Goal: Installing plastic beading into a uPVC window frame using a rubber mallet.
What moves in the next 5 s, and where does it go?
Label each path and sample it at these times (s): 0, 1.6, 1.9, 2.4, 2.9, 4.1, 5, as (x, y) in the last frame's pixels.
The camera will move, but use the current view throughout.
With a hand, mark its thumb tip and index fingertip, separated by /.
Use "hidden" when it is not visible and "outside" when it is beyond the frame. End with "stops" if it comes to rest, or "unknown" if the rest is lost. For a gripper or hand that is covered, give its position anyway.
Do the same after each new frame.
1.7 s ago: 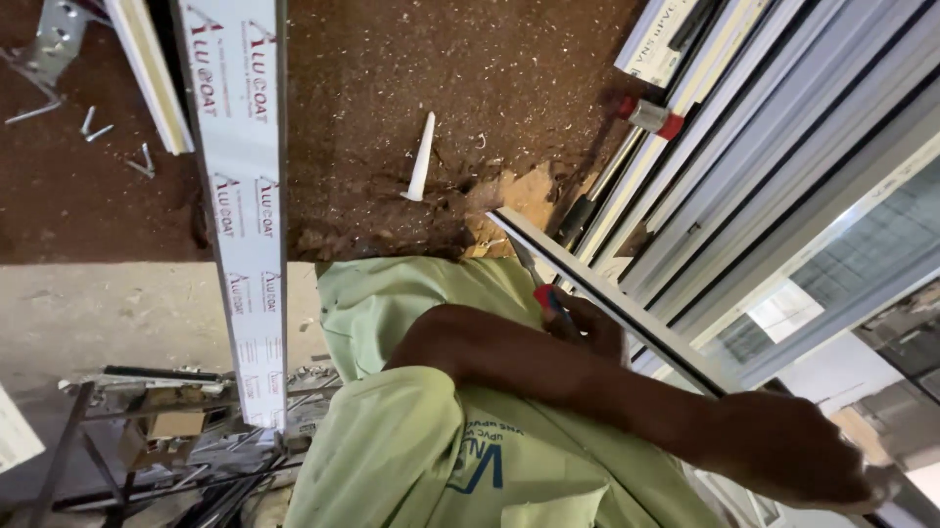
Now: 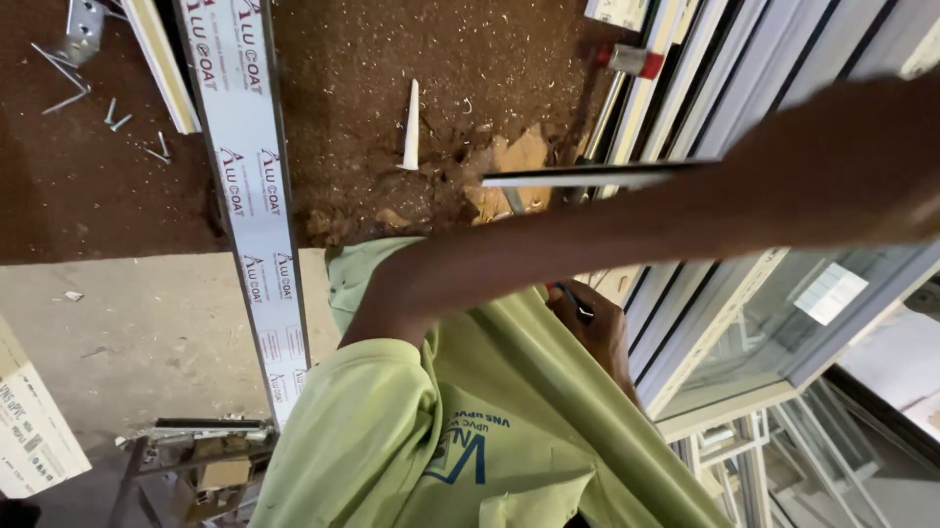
white plastic beading strip with black seal: (646, 175) hidden hidden (644, 212) (629, 307) (501, 211) outside
metal file with red and blue handle: (540, 271) (523, 271) (521, 274) (511, 230) (515, 257) (678, 213) (609, 155)
left hand: outside/(897, 156) (896, 125)/(852, 136) (890, 161)/(867, 163) (934, 290)/(933, 276) (818, 434)/(839, 429) (415, 272)/(398, 241) (366, 363)/(366, 312)
right hand: (558, 288)/(559, 274) (530, 292)/(537, 270) (526, 295)/(535, 275) (530, 285)/(529, 281) (523, 279)/(533, 256) (571, 233)/(639, 226) (508, 261)/(566, 214)

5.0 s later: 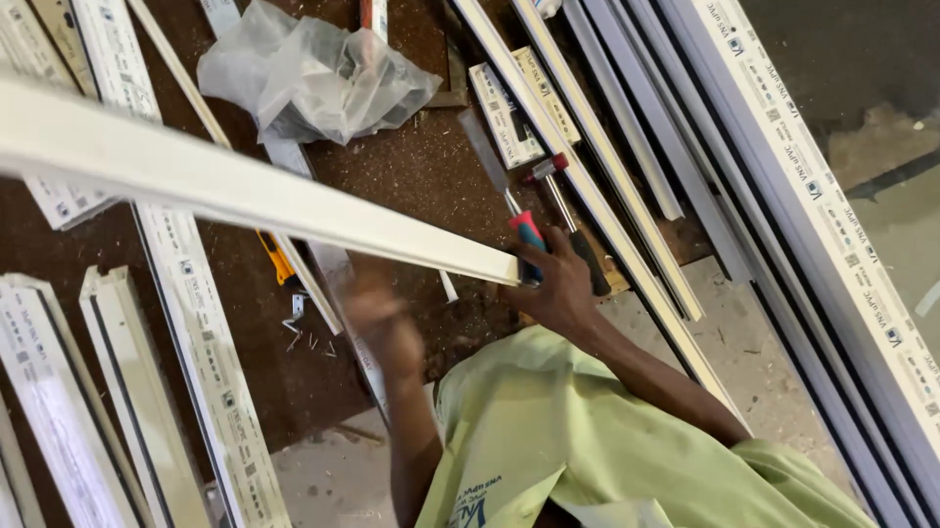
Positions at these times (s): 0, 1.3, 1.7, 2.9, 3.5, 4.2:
white plastic beading strip with black seal: (294, 205) hidden hidden (610, 247) (643, 253) hidden
metal file with red and blue handle: (508, 198) (576, 320) (575, 318) (553, 300) (557, 321) (561, 324)
right hand: (503, 296)/(516, 245) (599, 341)/(605, 324) (594, 337)/(599, 322) (557, 307)/(575, 306) (576, 330)/(589, 336) (573, 337)/(582, 327)

